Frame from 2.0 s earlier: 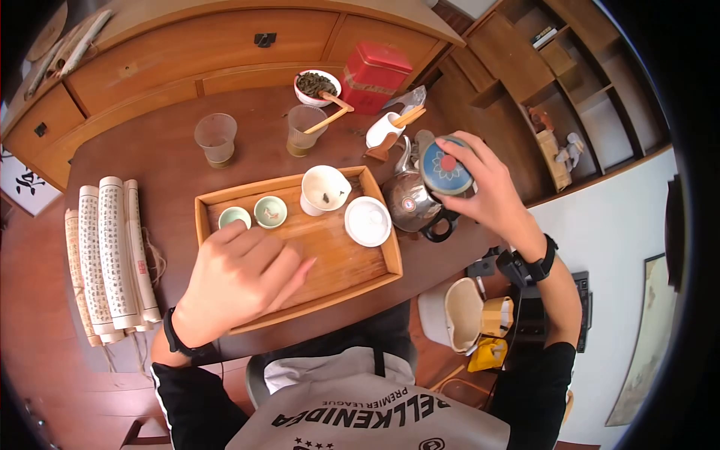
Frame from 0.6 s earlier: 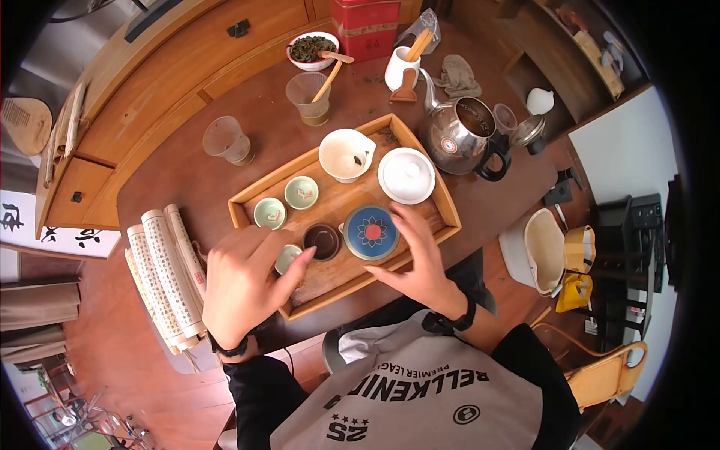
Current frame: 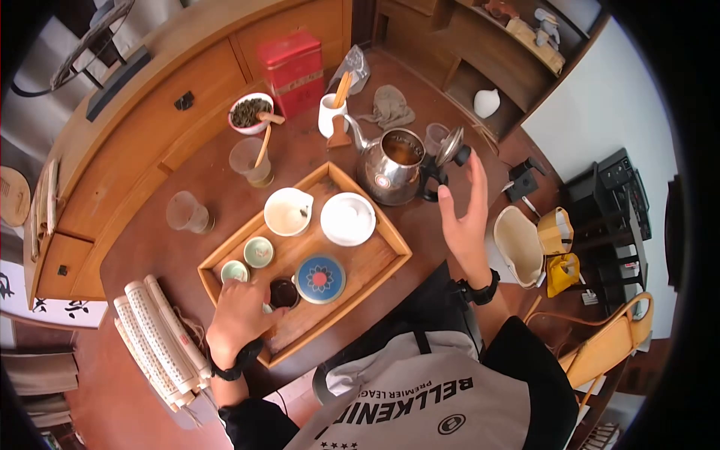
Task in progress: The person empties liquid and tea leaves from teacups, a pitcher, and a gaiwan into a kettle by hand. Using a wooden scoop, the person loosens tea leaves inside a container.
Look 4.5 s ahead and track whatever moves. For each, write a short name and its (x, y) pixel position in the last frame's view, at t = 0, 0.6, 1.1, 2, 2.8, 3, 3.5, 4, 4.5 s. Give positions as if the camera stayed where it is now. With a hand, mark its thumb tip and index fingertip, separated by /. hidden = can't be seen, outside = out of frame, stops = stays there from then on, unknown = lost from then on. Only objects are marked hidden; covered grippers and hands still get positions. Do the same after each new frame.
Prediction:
steel kettle lid with black knob: (452, 147) (404, 142) stops
slender wooden tea scoop: (341, 91) (341, 91) (341, 91) (355, 74) (355, 169) (360, 159) (336, 151) (308, 185) (361, 186)
left hand: (282, 311)/(265, 297) (277, 302)/(259, 298) (244, 280)/(235, 297) (248, 401)/(256, 411) (257, 315)/(266, 314) (262, 276)/(272, 267) (165, 261)/(169, 262) (180, 280)/(189, 286) (174, 290)/(188, 301)
right hand: (446, 188)/(472, 156) (412, 178)/(420, 146) (400, 101)/(391, 89) (360, 48)/(364, 52) (387, 134)/(378, 141) (385, 134)/(381, 138) (352, 142)/(351, 134) (313, 186)/(313, 178) (368, 181)/(368, 166)

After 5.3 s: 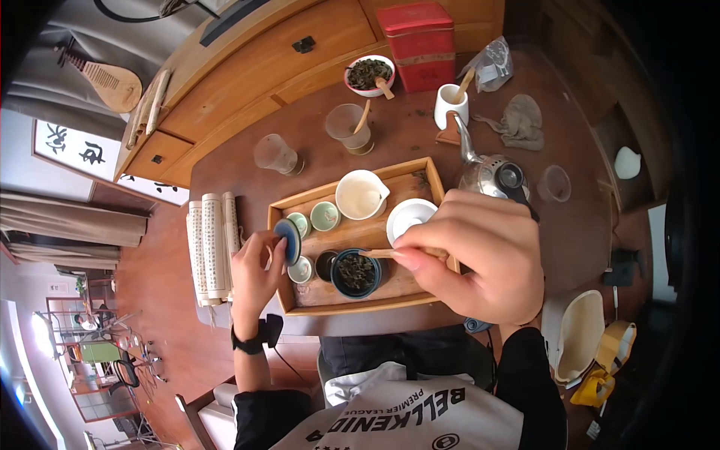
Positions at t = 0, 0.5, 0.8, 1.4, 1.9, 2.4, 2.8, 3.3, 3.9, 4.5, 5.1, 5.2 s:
blue lid with red knob: (287, 241) (290, 232) stops
slender wooden tea scoop: (396, 254) (359, 269) (355, 271) (339, 274) (337, 270) (346, 267) (342, 274) (337, 266) (332, 272) (334, 265) (330, 268) (336, 266)
left hand: (288, 247)/(282, 243) (289, 236)/(282, 232) (282, 224)/(279, 225) (257, 219)/(253, 211) (266, 213)/(252, 196) (276, 202)/(253, 189) (284, 199)/(251, 192) stops
right hand: (406, 248)/(412, 237) (367, 272)/(370, 261) (358, 275)/(364, 265) (341, 277)/(347, 268) (338, 272)/(349, 264) (347, 272)/(352, 262) (353, 279)/(352, 270) (336, 274)/(342, 264) (337, 276)/(342, 268) (328, 274)/(344, 267) (332, 269)/(338, 264) (333, 269)/(336, 264)

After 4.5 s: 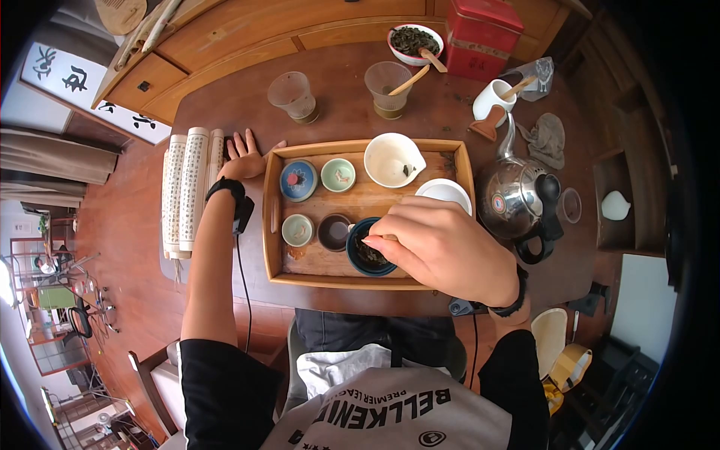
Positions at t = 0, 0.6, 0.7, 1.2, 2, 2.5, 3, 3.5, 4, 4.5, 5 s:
slender wooden tea scoop: (384, 237) (386, 241) (387, 239) (393, 247) (397, 247) (412, 240) (395, 232) (411, 232) (399, 225) (395, 222) (403, 224)
right hand: (375, 248)/(395, 242) (388, 243)/(398, 238) (382, 243)/(389, 238) (389, 246)/(405, 247) (392, 252)/(407, 249) (408, 240)/(431, 243) (389, 241)/(407, 239) (408, 234)/(417, 229) (395, 230)/(403, 221) (386, 230)/(397, 225) (400, 229)/(407, 223)

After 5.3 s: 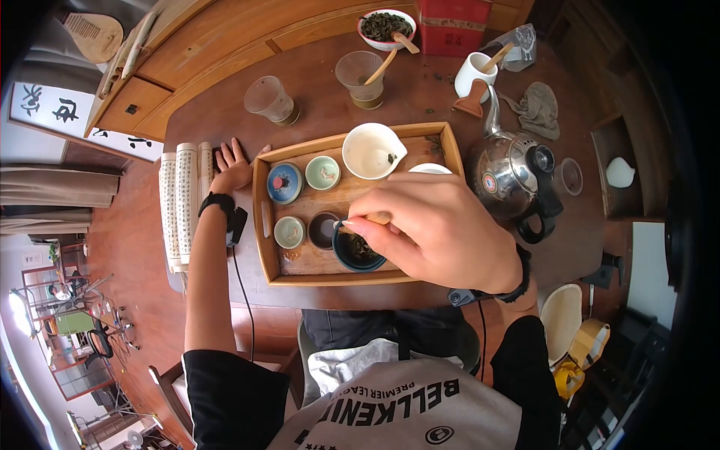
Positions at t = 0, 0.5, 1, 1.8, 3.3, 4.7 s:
slender wooden tea scoop: (364, 222) (370, 227) (374, 210) (376, 213) (374, 231) (388, 239)
right hand: (359, 228)/(369, 220) (359, 237)/(365, 225) (369, 212)/(377, 203) (368, 222)/(383, 216) (377, 241)/(381, 233) (392, 250)/(403, 243)

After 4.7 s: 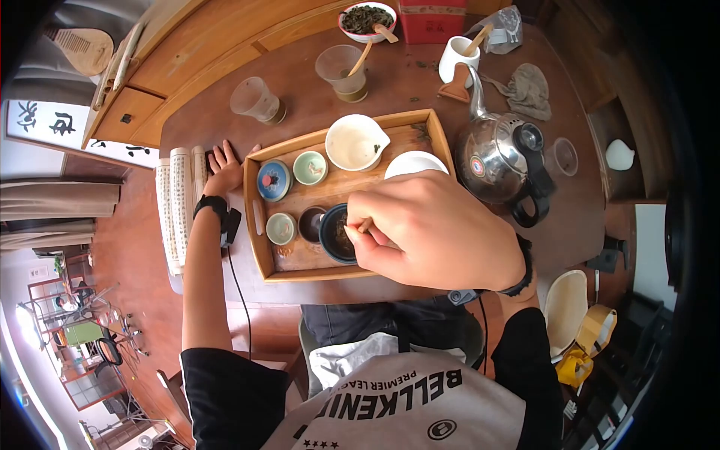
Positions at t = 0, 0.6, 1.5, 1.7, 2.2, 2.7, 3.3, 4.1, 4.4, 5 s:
slender wooden tea scoop: (363, 226) (350, 224) (348, 224) (342, 227) (342, 231) (339, 222) (345, 226) (347, 226) (342, 233) (342, 219)
right hand: (369, 237)/(378, 229) (362, 235)/(371, 226) (354, 232)/(355, 223) (348, 230)/(349, 223) (357, 228)/(350, 227) (345, 224)/(345, 220) (355, 229)/(352, 219) (354, 229)/(357, 221) (348, 234)/(346, 229) (349, 220)/(355, 212)

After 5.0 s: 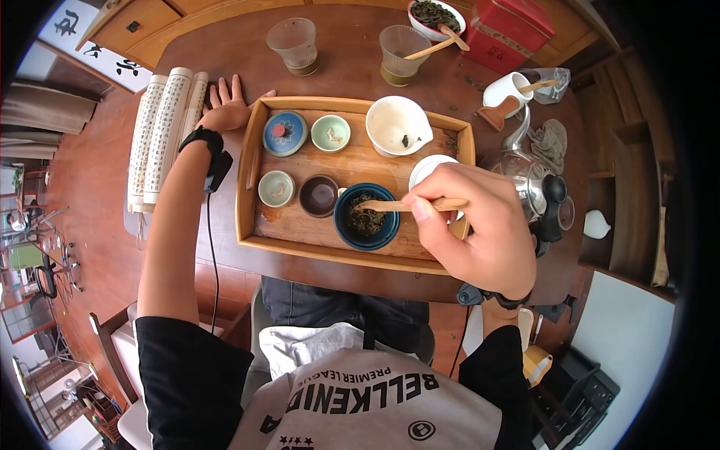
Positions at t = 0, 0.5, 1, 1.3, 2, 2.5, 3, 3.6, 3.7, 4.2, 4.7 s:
slender wooden tea scoop: (408, 206) (404, 206) (401, 205) (415, 209) (421, 213) (403, 210) (415, 216) (418, 216) (413, 215) (426, 214) (402, 214)
right hand: (415, 210)/(427, 204) (407, 210)/(418, 204) (406, 210)/(414, 206) (420, 211)/(429, 208) (426, 215)/(436, 213) (406, 214)/(418, 208) (421, 217)/(432, 214) (427, 221)/(436, 215) (417, 222)/(427, 215) (431, 215)/(437, 213) (406, 224)/(416, 213)

